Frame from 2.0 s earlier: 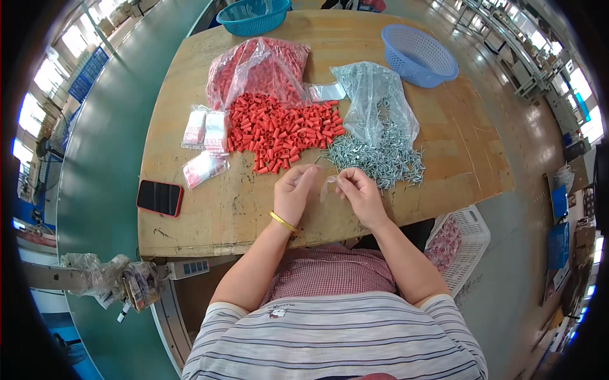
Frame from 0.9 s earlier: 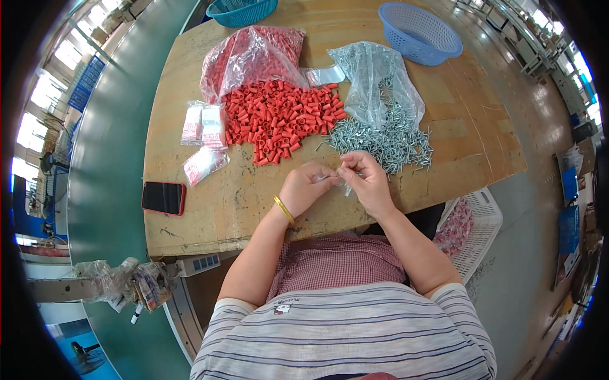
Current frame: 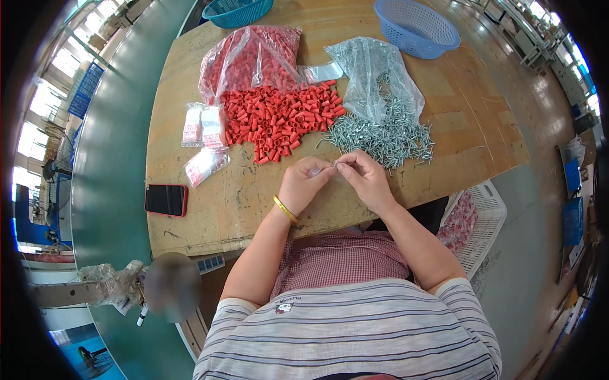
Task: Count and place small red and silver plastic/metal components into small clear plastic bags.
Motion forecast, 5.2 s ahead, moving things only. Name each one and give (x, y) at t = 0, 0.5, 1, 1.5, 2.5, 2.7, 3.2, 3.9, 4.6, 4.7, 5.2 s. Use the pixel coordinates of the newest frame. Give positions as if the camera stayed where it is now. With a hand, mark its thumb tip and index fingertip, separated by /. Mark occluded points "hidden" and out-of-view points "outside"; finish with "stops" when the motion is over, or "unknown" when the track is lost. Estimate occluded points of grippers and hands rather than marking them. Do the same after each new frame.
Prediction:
bunch of empty clear bags: (314, 172) (318, 175) (318, 174) (316, 176) (309, 173) (320, 178) (315, 173) (323, 178) (319, 184) stops
right hand: (341, 167)/(339, 165) (341, 166)/(337, 168) (344, 163)/(339, 164) (344, 164)/(340, 164) (344, 164)/(347, 158) (338, 171)/(345, 167) (342, 169)/(345, 167) (344, 175)/(348, 173) (349, 141)/(348, 137) (340, 139)/(339, 135) (338, 140)/(335, 135)

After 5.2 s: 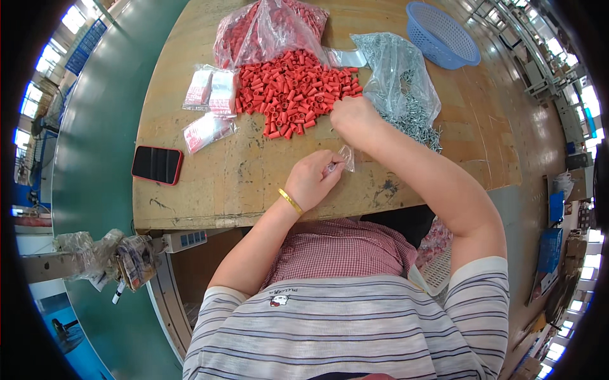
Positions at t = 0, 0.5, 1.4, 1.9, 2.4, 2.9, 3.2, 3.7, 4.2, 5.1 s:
small clear zip bag: (347, 158) (346, 158) (336, 163) (331, 160) (339, 161) (340, 156) (346, 164) (345, 164) (354, 163) hidden
bunch of empty clear bags: (331, 167) (333, 166) (319, 175) (318, 168) (327, 166) (327, 167) (317, 156) (321, 158) (331, 154) hidden
red plastic cap: hidden hidden hidden (326, 124) (342, 150) (341, 157) (349, 166) (345, 167) (354, 166) hidden
right hand: (350, 128)/(347, 122) (356, 151)/(354, 144) (317, 126)/(315, 122) (332, 135)/(328, 126) (351, 156)/(346, 145) (359, 151)/(355, 140) (358, 157)/(356, 157) (356, 160)/(355, 163) (369, 160)/(368, 160) (339, 167)/(336, 164)

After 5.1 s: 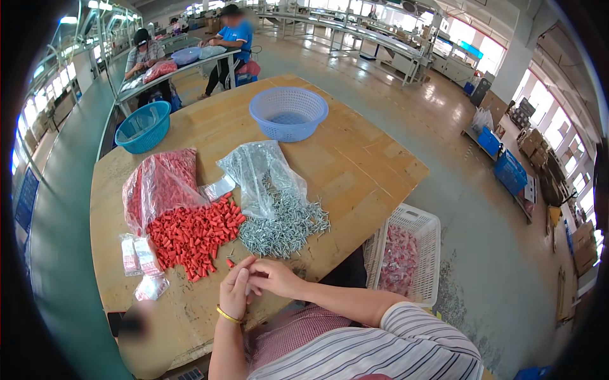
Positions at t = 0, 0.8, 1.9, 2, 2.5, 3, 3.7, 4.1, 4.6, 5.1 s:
small clear zip bag: hidden (258, 263) (267, 276) (264, 277) (256, 274) (253, 273) (257, 279) (262, 274) (259, 274) (266, 279)
bunch of empty clear bags: hidden (238, 272) (241, 279) (239, 280) (239, 279) (239, 285) (247, 284) (254, 291) stops
left hand: (247, 270)/(254, 258) (247, 267)/(251, 260) (259, 274)/(255, 276) (259, 275)/(254, 277) (254, 276)/(251, 274) (252, 279)/(245, 281) (251, 283)/(248, 278) (260, 290)/(256, 283) (256, 286)/(252, 284) (261, 287)/(257, 284)
right hand: (251, 279)/(249, 277) (269, 261)/(266, 260) (265, 265)/(262, 264) (266, 265)/(261, 264) (262, 272)/(259, 267) (256, 278)/(259, 274) (263, 279)/(264, 275) (268, 271)/(269, 269) (238, 252)/(238, 249) (246, 266)/(243, 262)

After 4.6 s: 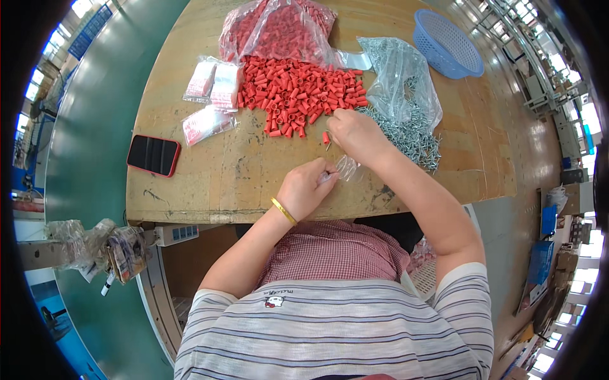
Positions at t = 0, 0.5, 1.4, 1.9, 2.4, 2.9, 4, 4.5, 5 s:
small clear zip bag: (347, 168) (353, 178) (354, 175) (355, 176) (337, 166) (343, 169) (341, 158) (345, 161) (356, 158)
bunch of empty clear bags: (325, 177) (330, 181) (329, 180) (331, 181) (319, 171) (326, 175) (325, 165) (324, 161) (329, 150)
red plastic cap: (325, 138) (325, 138) (325, 138) (325, 138) (325, 138) (327, 134) (339, 156) (344, 164) (356, 160)
left hand: (336, 178)/(333, 173) (342, 183)/(339, 177) (342, 183)/(339, 177) (343, 184)/(339, 178) (324, 172)/(322, 164) (327, 176)/(327, 169) (329, 165)/(332, 157) (331, 163)/(334, 153) (344, 151)/(344, 153)
right hand: (337, 133)/(338, 129) (338, 152)/(338, 146) (327, 145)/(328, 142) (321, 148)/(319, 145) (340, 156)/(339, 149) (344, 141)/(340, 134) (350, 155)/(349, 147) (360, 152)/(359, 145) (367, 151)/(365, 153)

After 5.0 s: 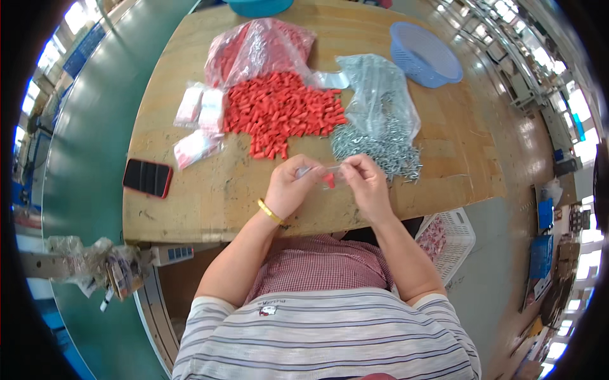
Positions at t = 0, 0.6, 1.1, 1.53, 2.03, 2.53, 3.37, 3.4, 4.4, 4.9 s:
small clear zip bag: (330, 178) (314, 185) (434, 237) hidden hidden hidden hidden hidden hidden hidden
small clear zip bag: hidden hidden hidden hidden (320, 176) (328, 180) (327, 192) (328, 192) (321, 182) (318, 181)
bunch of empty clear bags: (304, 172) (294, 173) (300, 178) (313, 190) (303, 171) (302, 172) (304, 179) stops
red plastic cap: (329, 180) (315, 189) (436, 239) hidden hidden hidden hidden hidden hidden hidden
left hand: (318, 172)/(319, 174) (311, 173)/(310, 176) (307, 169)/(312, 163) (323, 180)/(333, 177) (318, 173)/(319, 171) (321, 175)/(318, 174) (325, 185)/(321, 184) (323, 184)/(321, 184) (319, 184)/(317, 178) (316, 180)/(313, 178)
right hand: (339, 170)/(338, 172) (322, 175)/(323, 177) (434, 230)/(433, 232) (328, 197)/(328, 189) (331, 177)/(328, 179) (339, 176)/(338, 173) (334, 179)/(330, 174) (334, 179)/(330, 173) (328, 182)/(331, 180) (324, 188)/(327, 184)

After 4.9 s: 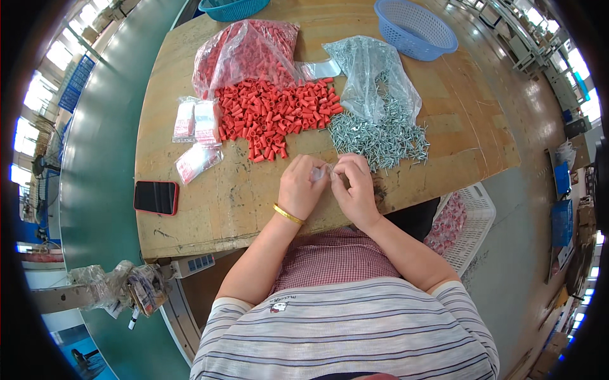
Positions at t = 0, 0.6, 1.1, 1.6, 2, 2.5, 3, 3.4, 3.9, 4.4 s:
small clear zip bag: (328, 171) (336, 173) (340, 167) (341, 170) (344, 172) (341, 167) (343, 170) (344, 169) (341, 169) (340, 165)
bunch of empty clear bags: (317, 174) (322, 190) (326, 185) (330, 181) (330, 181) (328, 182) (327, 183) (330, 185) (327, 182) (323, 179)
left hand: (326, 171)/(323, 169) (330, 188)/(333, 178) (329, 181)/(327, 174) (337, 181)/(334, 175) (338, 182)/(336, 177) (333, 180)/(333, 175) (335, 183)/(335, 178) (338, 182)/(336, 178) (338, 180)/(336, 176) (333, 178)/(333, 173)
right hand: (336, 177)/(339, 173) (345, 170)/(347, 168) (370, 139)/(370, 133) (363, 149)/(361, 148) (355, 170)/(353, 166) (366, 160)/(366, 152) (356, 164)/(358, 159) (342, 138)/(338, 131) (332, 129)/(328, 127) (330, 124)/(326, 120)

